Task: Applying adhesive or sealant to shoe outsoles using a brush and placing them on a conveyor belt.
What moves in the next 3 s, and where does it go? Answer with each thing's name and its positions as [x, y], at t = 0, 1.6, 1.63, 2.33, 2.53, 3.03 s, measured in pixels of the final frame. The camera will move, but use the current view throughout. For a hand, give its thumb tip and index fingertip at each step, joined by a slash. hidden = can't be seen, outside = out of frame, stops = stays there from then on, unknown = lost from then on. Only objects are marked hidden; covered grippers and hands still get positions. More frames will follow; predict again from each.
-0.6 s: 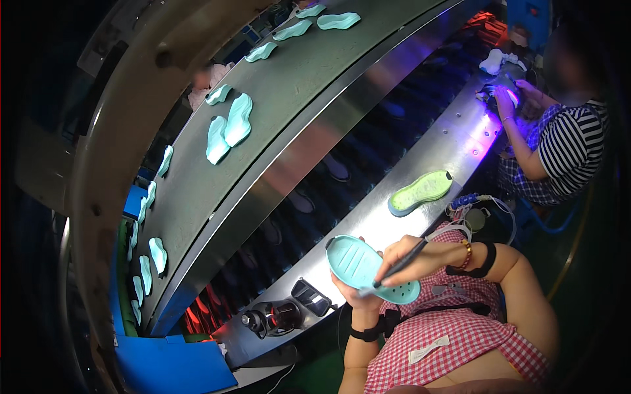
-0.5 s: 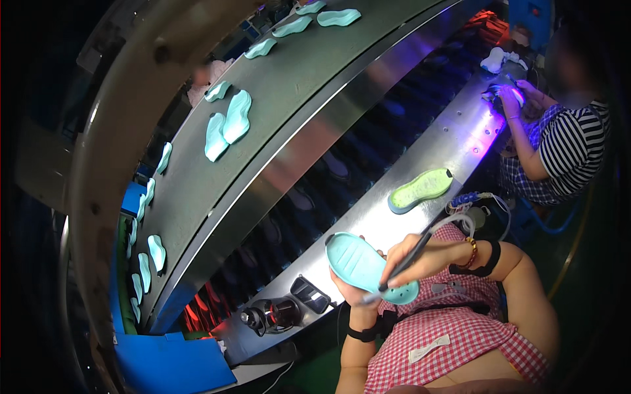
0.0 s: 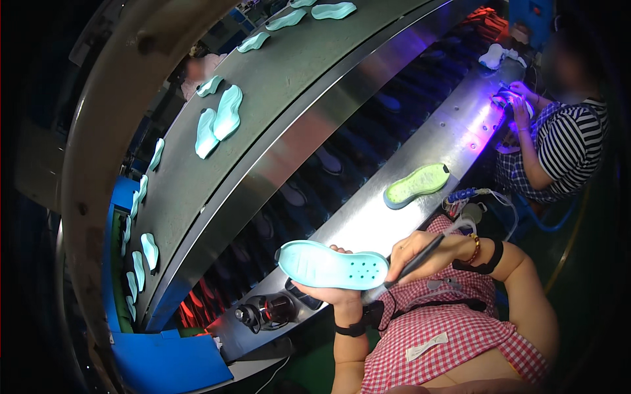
light blue shoe outsole: [332, 267] [375, 259] [376, 257] [348, 260] [361, 259] [332, 263]
black-handled glue brush with feed tube: [414, 263] [428, 241] [430, 240] [418, 280] [404, 246] [414, 256]
left hand: [294, 280]/[317, 244] [337, 277]/[364, 264] [337, 278]/[364, 264] [311, 267]/[337, 237] [320, 264]/[349, 231] [290, 281]/[312, 238]
right hand: [403, 282]/[390, 278] [430, 259]/[415, 258] [427, 254]/[414, 251] [412, 287]/[404, 282] [396, 258]/[389, 251] [414, 272]/[402, 267]

